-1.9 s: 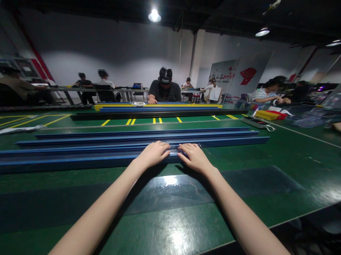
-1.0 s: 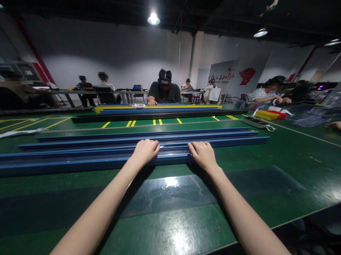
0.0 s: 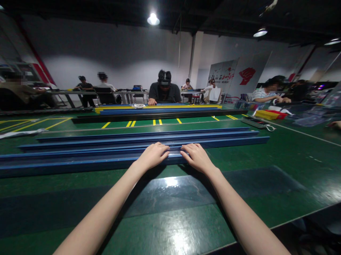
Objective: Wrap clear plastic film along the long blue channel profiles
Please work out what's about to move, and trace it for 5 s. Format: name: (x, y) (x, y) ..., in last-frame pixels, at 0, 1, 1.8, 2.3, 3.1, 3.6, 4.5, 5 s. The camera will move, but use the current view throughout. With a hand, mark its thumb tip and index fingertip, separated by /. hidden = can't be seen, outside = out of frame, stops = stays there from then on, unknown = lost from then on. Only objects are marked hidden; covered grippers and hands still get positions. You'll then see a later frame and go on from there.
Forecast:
left hand: (169, 153)/(170, 150) (162, 147)/(160, 150) (169, 152)/(172, 150) (167, 149)/(166, 152) (164, 147)/(162, 150) (169, 152)/(169, 151) (165, 147)/(161, 151) (169, 152)/(169, 151)
right hand: (181, 153)/(181, 150) (190, 147)/(191, 149) (183, 153)/(182, 152) (188, 147)/(188, 149) (185, 150)/(186, 150) (182, 153)/(181, 149) (185, 149)/(187, 147) (180, 156)/(179, 148)

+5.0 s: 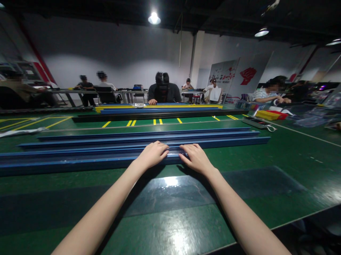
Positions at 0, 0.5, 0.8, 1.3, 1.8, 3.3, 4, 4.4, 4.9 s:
long blue channel profile: (99, 161) (101, 161) (103, 161) (108, 163) (111, 164) stops
left hand: (169, 151)/(169, 150) (170, 153)/(171, 151) (175, 156)/(173, 152) (181, 165)/(176, 155) (179, 162)/(177, 157) (178, 163)/(175, 161) stops
right hand: (180, 155)/(179, 148) (204, 140)/(200, 144) (203, 142)/(198, 147) (203, 143)/(200, 149) (202, 143)/(201, 150) (201, 154)/(201, 155) stops

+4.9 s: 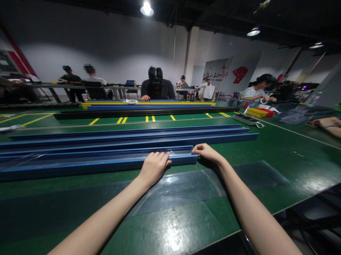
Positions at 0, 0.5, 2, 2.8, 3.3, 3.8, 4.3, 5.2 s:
long blue channel profile: (97, 164) (98, 164) (95, 165) (96, 165) (95, 164) (84, 165) (80, 165) (90, 163)
clear plastic film strip: (106, 157) (106, 157) (104, 158) (105, 158) (104, 158) (93, 158) (90, 158) (107, 156)
left hand: (171, 161)/(167, 159) (170, 161)/(167, 159) (170, 163)/(164, 160) (170, 162)/(163, 161) (170, 162)/(163, 161) (164, 162)/(162, 161) (161, 163)/(159, 161) (158, 163)/(156, 159)
right hand: (192, 152)/(193, 154) (193, 153)/(193, 155) (191, 152)/(193, 155) (192, 154)/(192, 155) (193, 152)/(193, 154) (181, 153)/(186, 156) (177, 160)/(179, 160) (186, 158)/(190, 155)

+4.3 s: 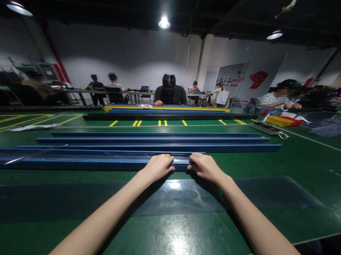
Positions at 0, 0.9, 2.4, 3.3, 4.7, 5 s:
long blue channel profile: (104, 161) (112, 161) (114, 161) (114, 161) (113, 161) (120, 161)
clear plastic film strip: (112, 157) (125, 156) (125, 157) (125, 157) (127, 156) (133, 156)
left hand: (173, 167)/(172, 165) (170, 167)/(168, 163) (170, 167)/(168, 164) (171, 166)/(167, 162) (171, 167)/(168, 159) (171, 167)/(168, 158)
right hand: (189, 166)/(192, 166) (199, 165)/(202, 162) (191, 165)/(188, 158) (191, 164)/(188, 158) (191, 161)/(194, 164) (201, 162)/(203, 165)

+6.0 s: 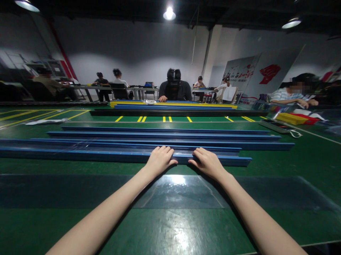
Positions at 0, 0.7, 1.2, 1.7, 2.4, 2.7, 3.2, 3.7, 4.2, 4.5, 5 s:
right hand: (190, 160)/(193, 159) (190, 160)/(194, 160) (190, 161)/(191, 157) (190, 161)/(189, 155) (190, 161)/(189, 154) (190, 161)/(189, 154) (191, 161)/(189, 155) (191, 161)/(189, 155) (183, 159)/(181, 156) (184, 158)/(181, 154) (187, 158)/(190, 158)

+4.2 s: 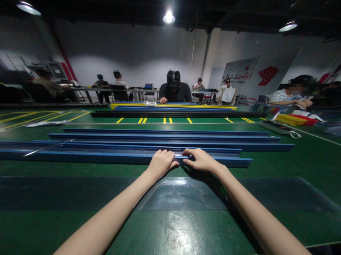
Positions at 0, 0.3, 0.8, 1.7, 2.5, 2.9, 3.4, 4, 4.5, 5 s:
long blue channel profile: (127, 157) (127, 157) (127, 157) (128, 157) (136, 156) stops
right hand: (184, 161)/(182, 157) (185, 160)/(182, 156) (188, 160)/(191, 159) (190, 160)/(192, 160) (208, 159)/(210, 159) (207, 159)/(209, 159) (192, 160)/(197, 159) (193, 160)/(196, 160) (194, 159)/(197, 160) (198, 159)/(202, 161)

